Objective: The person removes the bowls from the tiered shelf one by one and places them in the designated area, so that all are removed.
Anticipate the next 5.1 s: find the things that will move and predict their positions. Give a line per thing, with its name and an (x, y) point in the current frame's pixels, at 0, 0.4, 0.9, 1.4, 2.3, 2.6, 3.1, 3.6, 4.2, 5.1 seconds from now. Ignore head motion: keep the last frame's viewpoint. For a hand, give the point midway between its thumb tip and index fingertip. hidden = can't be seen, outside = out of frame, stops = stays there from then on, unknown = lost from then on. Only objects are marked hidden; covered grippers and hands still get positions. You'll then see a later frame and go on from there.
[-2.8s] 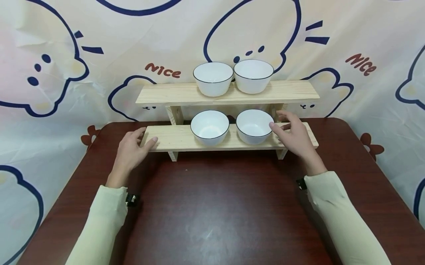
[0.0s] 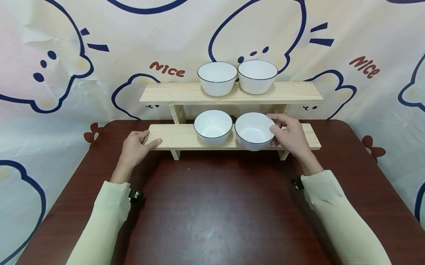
white bowl with dark rim: (255, 131) (250, 136) (242, 145) (230, 153) (211, 164) (205, 165) (197, 168) (187, 172) (180, 174) (172, 176)
right hand: (266, 121) (260, 125) (251, 133) (238, 140) (218, 150) (213, 152) (205, 156) (196, 159) (189, 162) (181, 165)

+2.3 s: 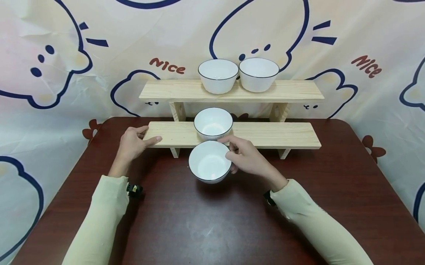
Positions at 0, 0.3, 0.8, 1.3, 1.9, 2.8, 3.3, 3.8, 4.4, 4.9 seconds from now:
white bowl with dark rim: (211, 162) (204, 163) (197, 166) (187, 170) (179, 172) (171, 173) stops
right hand: (218, 148) (213, 150) (204, 154) (196, 157) (188, 160) (181, 163) (180, 163) (179, 163) (181, 163) (190, 158)

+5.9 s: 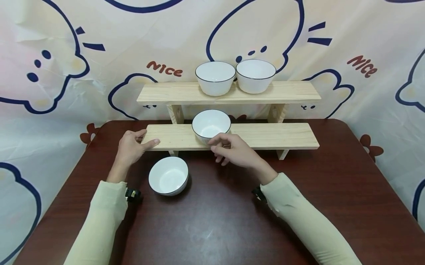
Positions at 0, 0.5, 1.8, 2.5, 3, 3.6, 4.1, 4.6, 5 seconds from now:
white bowl with dark rim: (211, 127) (211, 127) (211, 127) (211, 127) (212, 126) (214, 128) (215, 130) (215, 135) (213, 138)
right hand: (205, 147) (216, 134) (215, 131) (217, 136) (219, 135) (221, 136) (222, 138) (223, 143) (222, 146)

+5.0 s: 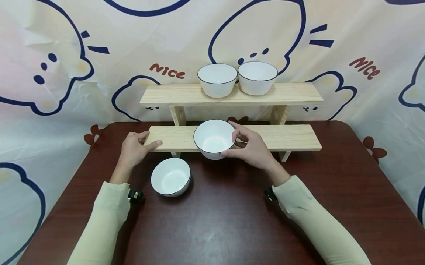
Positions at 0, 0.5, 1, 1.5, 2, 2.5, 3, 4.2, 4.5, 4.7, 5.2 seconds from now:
white bowl with dark rim: (215, 139) (215, 147) (214, 151) (212, 160) (210, 166) (209, 172) stops
right hand: (224, 148) (225, 154) (225, 158) (223, 167) (222, 173) (221, 178) (222, 180) (221, 183) (219, 173) (221, 167) (230, 146)

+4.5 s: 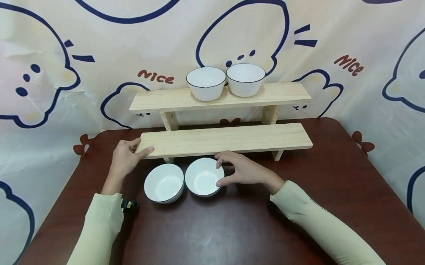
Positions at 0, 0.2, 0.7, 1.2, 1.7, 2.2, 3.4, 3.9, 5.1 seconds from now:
right hand: (213, 177) (215, 170) (222, 149) (234, 133) (243, 116) (249, 105) (255, 80) (248, 84) (250, 85)

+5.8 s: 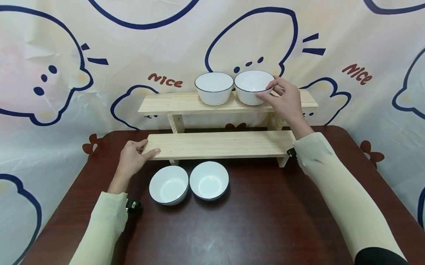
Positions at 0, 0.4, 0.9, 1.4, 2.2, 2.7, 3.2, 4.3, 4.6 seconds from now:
white bowl with dark rim: (254, 87) (254, 89) (254, 93) (254, 102) (250, 111) (249, 121) (251, 129) (252, 148) (251, 152)
right hand: (258, 92) (258, 96) (260, 102) (261, 111) (258, 121) (258, 131) (260, 140) (263, 159) (263, 162)

